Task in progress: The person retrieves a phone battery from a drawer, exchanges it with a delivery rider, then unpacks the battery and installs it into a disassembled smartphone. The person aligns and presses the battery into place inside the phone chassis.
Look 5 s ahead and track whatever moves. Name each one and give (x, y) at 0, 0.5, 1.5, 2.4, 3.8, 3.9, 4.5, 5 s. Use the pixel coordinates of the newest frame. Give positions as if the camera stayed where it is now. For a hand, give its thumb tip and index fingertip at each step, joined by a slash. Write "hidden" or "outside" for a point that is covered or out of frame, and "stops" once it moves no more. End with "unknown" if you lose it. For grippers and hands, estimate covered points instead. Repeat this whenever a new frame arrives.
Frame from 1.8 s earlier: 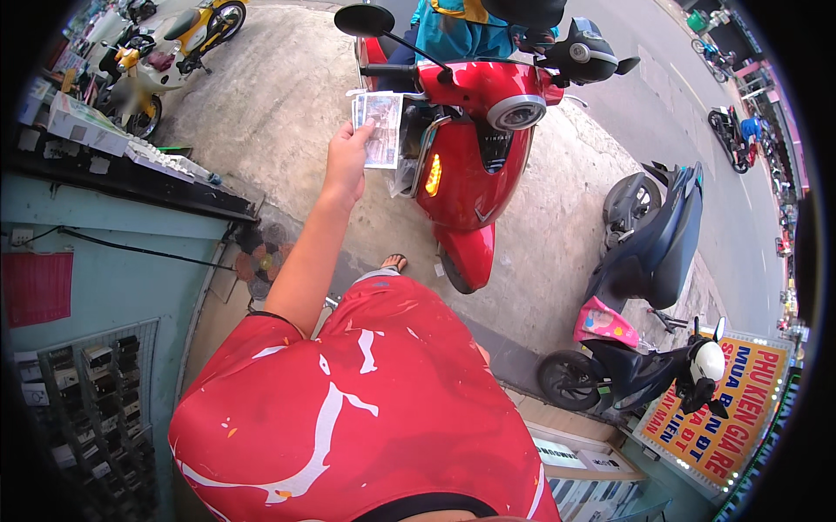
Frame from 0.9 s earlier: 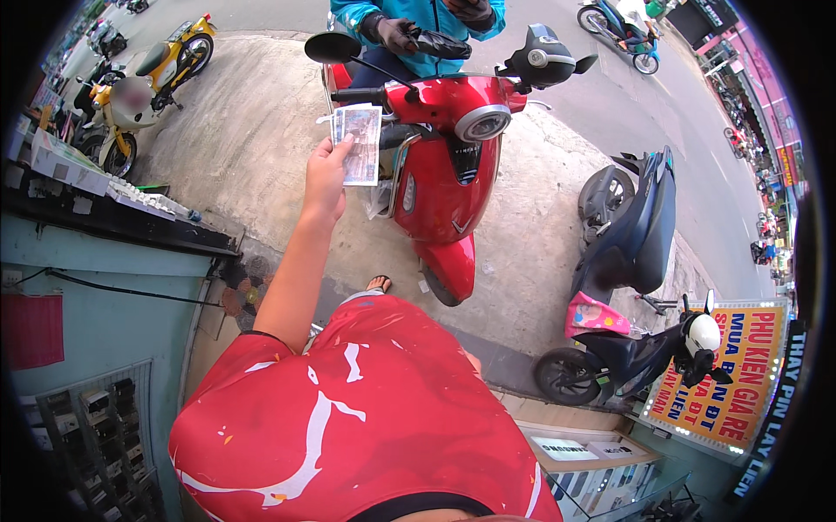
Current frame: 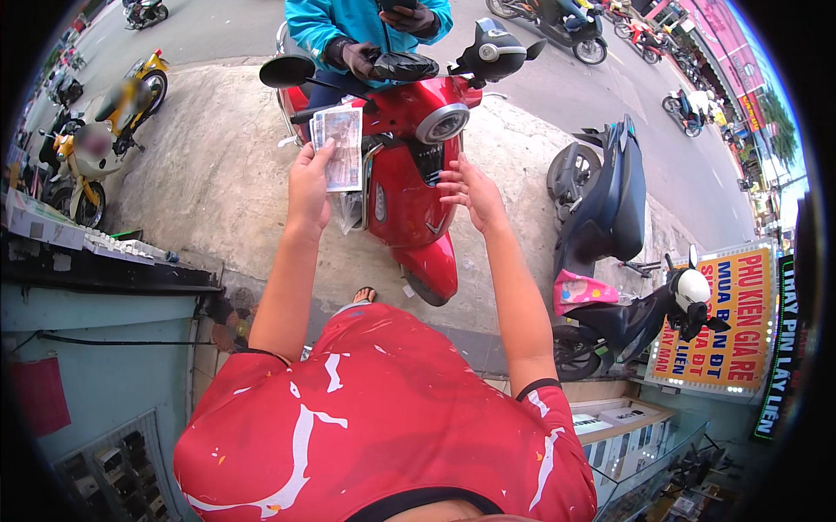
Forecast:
banknotes: (340, 147) (330, 151) (365, 101) (424, 33) hidden hidden hidden hidden
black plastic bag: (405, 67) (405, 67) (451, 91) (602, 335) outside outside outside hidden
left hand: (332, 142)/(339, 136) (325, 149)/(331, 144) (353, 102)/(358, 99) (456, 130)/(454, 127) outside outside outside outside
right hand: (464, 158)/(451, 167) (451, 66)/(438, 87) (465, 113)/(461, 108) (544, 336)/(551, 321) outside outside outside outside

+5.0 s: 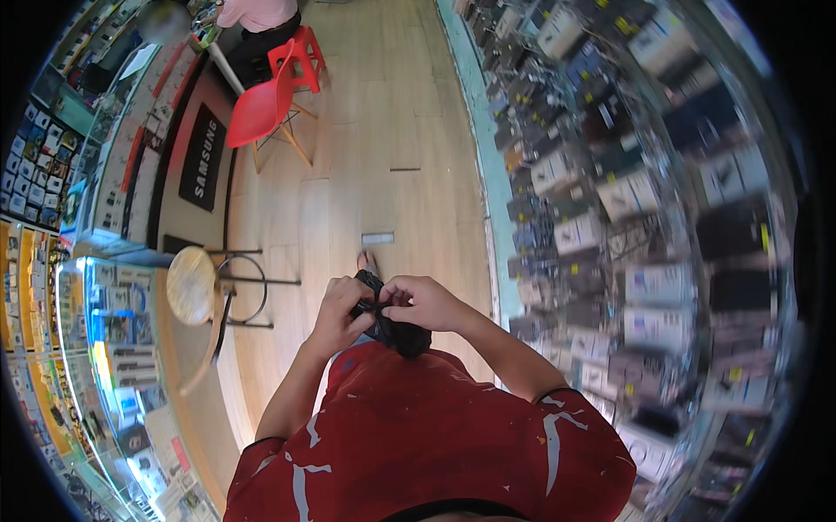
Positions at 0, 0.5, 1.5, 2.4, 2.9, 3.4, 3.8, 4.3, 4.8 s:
black plastic bag: (395, 322) (413, 60) outside outside outside outside outside outside outside
left hand: (370, 314)/(369, 300) (392, 52)/(400, 47) outside outside outside outside outside outside outside
right hand: (386, 312)/(384, 301) (410, 58)/(409, 55) outside outside outside outside outside outside outside

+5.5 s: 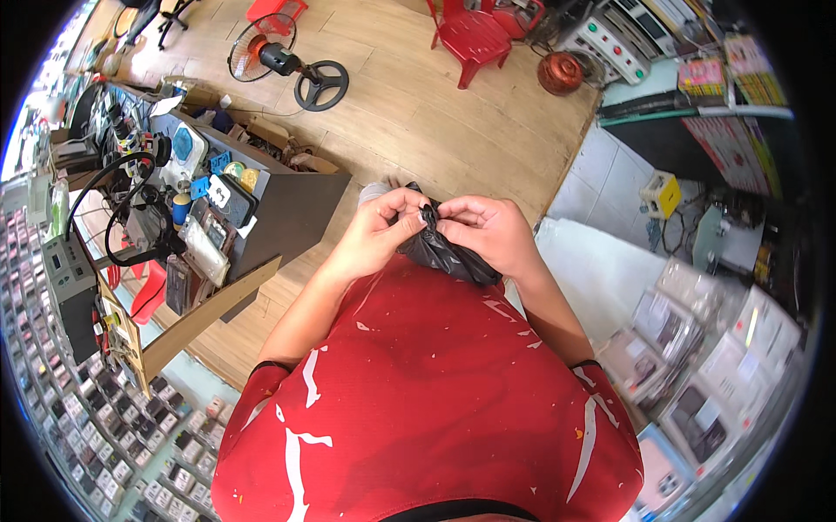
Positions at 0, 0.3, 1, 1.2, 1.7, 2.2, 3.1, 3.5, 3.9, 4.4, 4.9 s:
black plastic bag: (441, 248) (418, 123) outside outside outside outside hidden hidden hidden hidden hidden
left hand: (423, 217)/(429, 213) (403, 114)/(403, 105) outside outside outside outside unknown
right hand: (441, 225)/(436, 213) (417, 100)/(415, 98) outside outside outside outside unknown

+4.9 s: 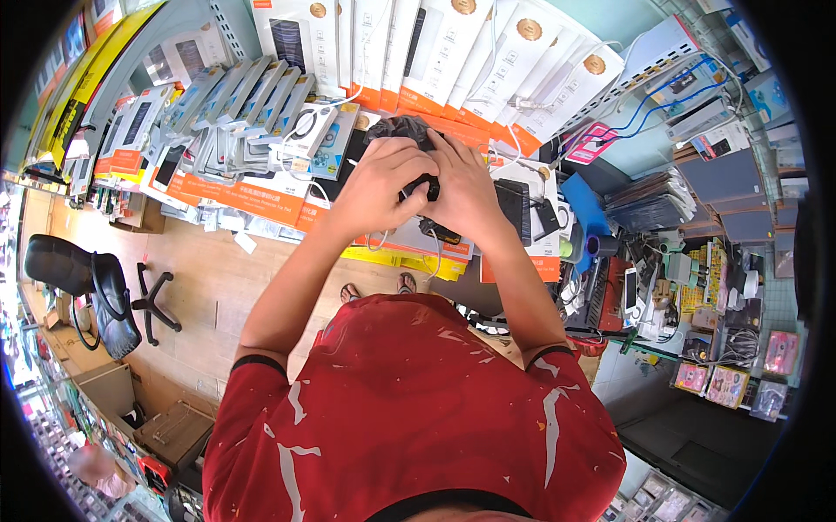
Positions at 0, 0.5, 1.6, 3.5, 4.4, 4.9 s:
black plastic bag: (410, 146) (435, 168) (410, 168) (420, 165) (404, 151) (404, 151)
phone battery in clear pouch: hidden hidden (410, 166) (410, 166) (449, 186) (478, 212)
left hand: (419, 187)/(431, 168) (411, 187)/(414, 170) (376, 181)/(377, 141) (390, 179)/(401, 141) (443, 152)/(466, 159) (473, 183)/(467, 178)
right hand: (412, 202)/(427, 159) (422, 224)/(429, 216) (428, 199)/(443, 145) (445, 173)/(453, 167) (483, 168)/(495, 139) (500, 190)/(513, 198)

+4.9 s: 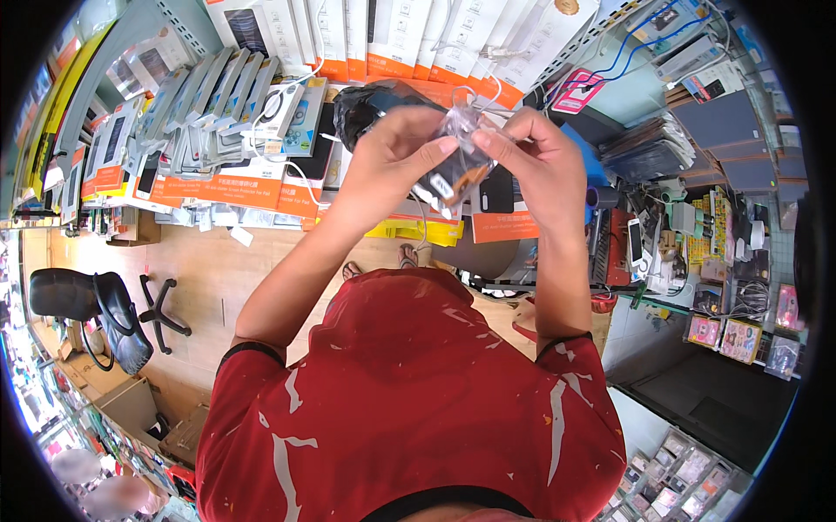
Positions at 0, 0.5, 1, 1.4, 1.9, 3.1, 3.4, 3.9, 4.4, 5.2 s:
phone battery in clear pouch: (455, 164) (448, 147) (451, 135) (463, 125) (460, 123) (473, 127) (493, 117) (507, 110) (486, 99) (487, 99)
left hand: (447, 135)/(443, 133) (454, 100)/(437, 122) (454, 121)/(442, 123) (458, 124)/(444, 128) (472, 147)/(456, 94) (454, 102)/(454, 82) (497, 93)/(509, 55) (511, 106)/(541, 51) (471, 107)/(485, 41) (465, 104)/(474, 52)
right hand: (478, 140)/(495, 148) (452, 124)/(469, 129) (464, 129)/(469, 127) (483, 127)/(483, 112) (490, 124)/(492, 115) (506, 148)/(517, 141) (494, 148)/(493, 134) (507, 145)/(504, 131) stops

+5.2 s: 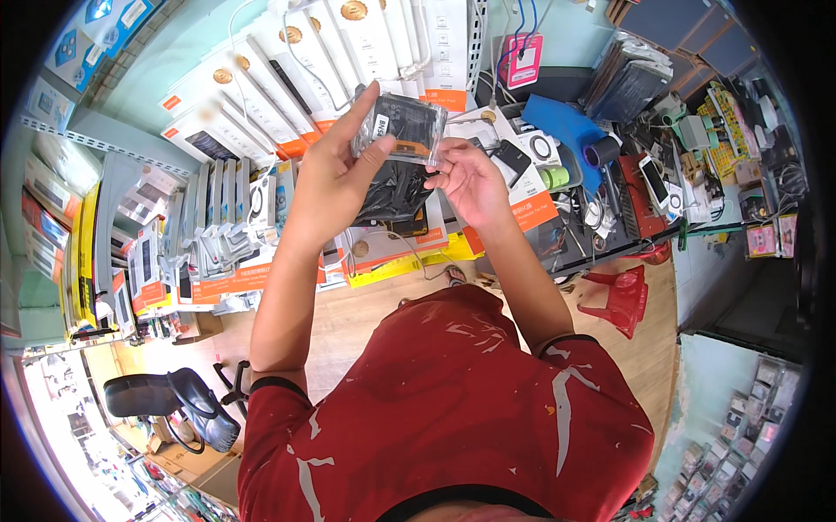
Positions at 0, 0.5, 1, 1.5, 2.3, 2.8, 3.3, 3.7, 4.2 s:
phone battery in clear pouch: (402, 128) (398, 132) (394, 147) (394, 148) (397, 148) (394, 148) (410, 155) (405, 169) (396, 177)
left hand: (382, 145)/(370, 93) (369, 120)/(344, 81) (375, 123)/(363, 106) (365, 122)/(357, 110) (360, 125)/(358, 118) (375, 142)/(356, 115) (411, 139)/(391, 140) (394, 156)/(388, 158) (389, 160)/(383, 161)
right hand: (457, 153)/(445, 145) (444, 157)/(432, 147) (441, 157)/(427, 142) (437, 158)/(424, 148) (438, 152)/(430, 146) (438, 150)/(430, 136) (418, 145)/(410, 131) (404, 155)/(408, 133) (405, 166)/(393, 146)

